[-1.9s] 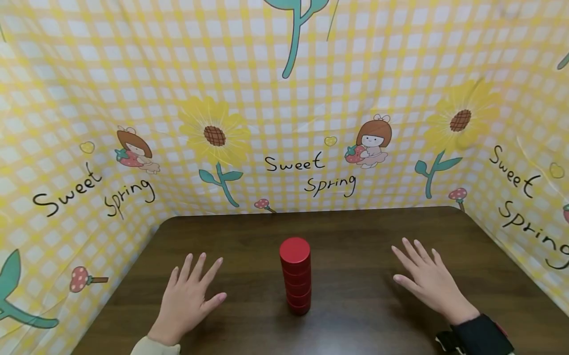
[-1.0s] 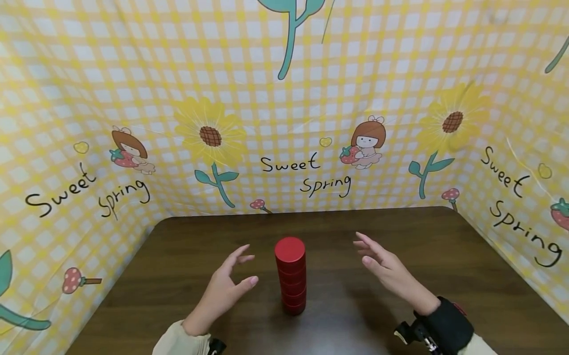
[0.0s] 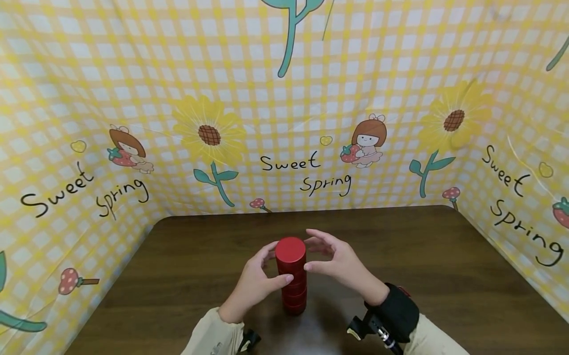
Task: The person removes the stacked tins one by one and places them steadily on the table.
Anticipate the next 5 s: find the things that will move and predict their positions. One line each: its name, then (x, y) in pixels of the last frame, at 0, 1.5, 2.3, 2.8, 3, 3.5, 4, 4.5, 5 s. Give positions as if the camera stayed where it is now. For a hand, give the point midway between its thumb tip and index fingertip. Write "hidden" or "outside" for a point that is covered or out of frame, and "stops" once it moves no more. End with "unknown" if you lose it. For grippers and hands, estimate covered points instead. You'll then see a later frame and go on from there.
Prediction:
round red tin: (291, 253) (291, 253) (309, 249) (338, 244) (345, 244) (355, 253) (354, 265) (354, 270) (356, 276)
right hand: (295, 246) (283, 249) (301, 246) (328, 243) (335, 242) (346, 250) (344, 262) (344, 267) (346, 273)

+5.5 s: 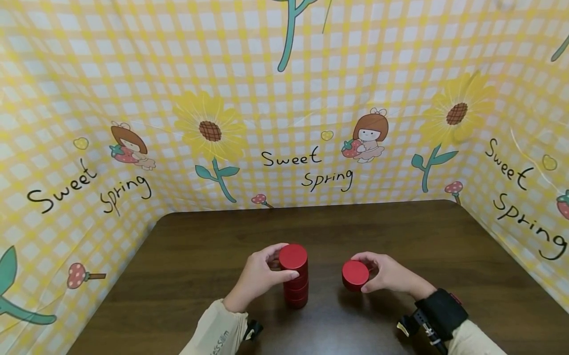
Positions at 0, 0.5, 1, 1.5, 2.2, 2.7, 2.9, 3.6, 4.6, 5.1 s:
round red tin: (355, 276) (356, 281) (359, 284) (360, 288) (362, 291) (364, 291) stops
right hand: (346, 273) (347, 278) (349, 281) (349, 285) (351, 288) (352, 288) (352, 289) (353, 289) (345, 260) (315, 242)

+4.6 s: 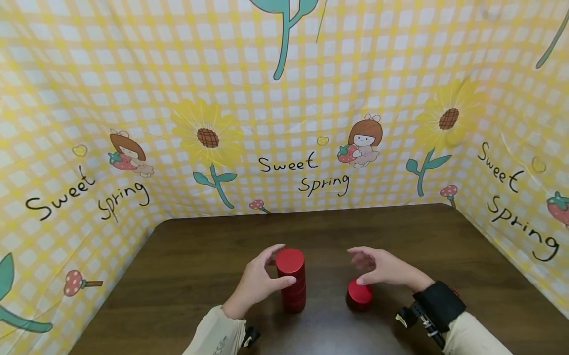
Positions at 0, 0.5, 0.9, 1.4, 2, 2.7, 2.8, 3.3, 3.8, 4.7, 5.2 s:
round red tin: (290, 264) (290, 264) (290, 264) (290, 265) (291, 265) (307, 262) (314, 264) (330, 260) (357, 258) (394, 264) (388, 268)
left hand: (281, 260) (279, 266) (280, 271) stops
right hand: (342, 264) (311, 246) (291, 253) (284, 259) (282, 260) (300, 258) (306, 259) (322, 256) (348, 256) (386, 260) (381, 263)

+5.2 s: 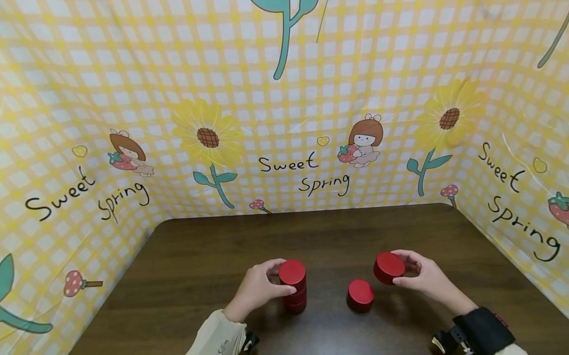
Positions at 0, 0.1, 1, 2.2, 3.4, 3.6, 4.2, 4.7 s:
round red tin: (389, 268) (388, 268) (386, 272) (387, 283) (388, 289) stops
right hand: (382, 263) (381, 263) (378, 267) (379, 279) (379, 285) stops

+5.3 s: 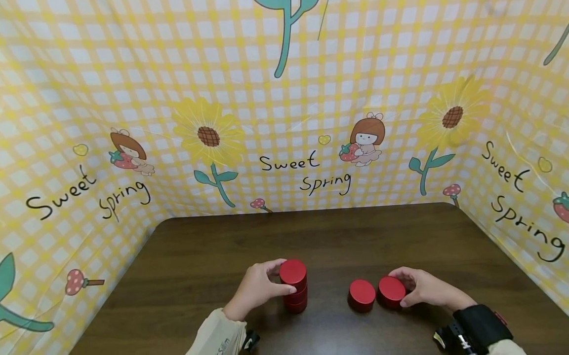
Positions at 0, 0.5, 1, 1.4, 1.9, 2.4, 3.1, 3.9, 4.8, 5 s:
left hand: (283, 273) (283, 273) (283, 272) (283, 272) (282, 275) (278, 278) (278, 282) (284, 286) stops
right hand: (382, 288) (382, 288) (383, 288) (386, 281) (372, 265) (341, 263) (305, 262) (286, 272) stops

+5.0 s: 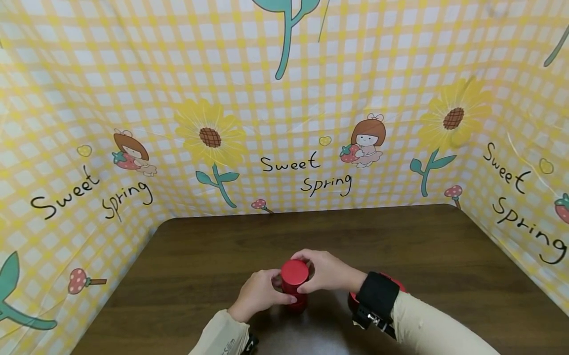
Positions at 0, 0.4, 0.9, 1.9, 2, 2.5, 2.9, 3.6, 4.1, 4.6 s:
round red tin: (295, 275) (302, 276) (318, 272) (357, 267) (361, 267) (376, 266) (392, 265) (423, 265) (431, 266) (428, 269)
right hand: (285, 274) (292, 274) (308, 271) (346, 265) (350, 264) (364, 264) (379, 263) (408, 263) (417, 264) (414, 267)

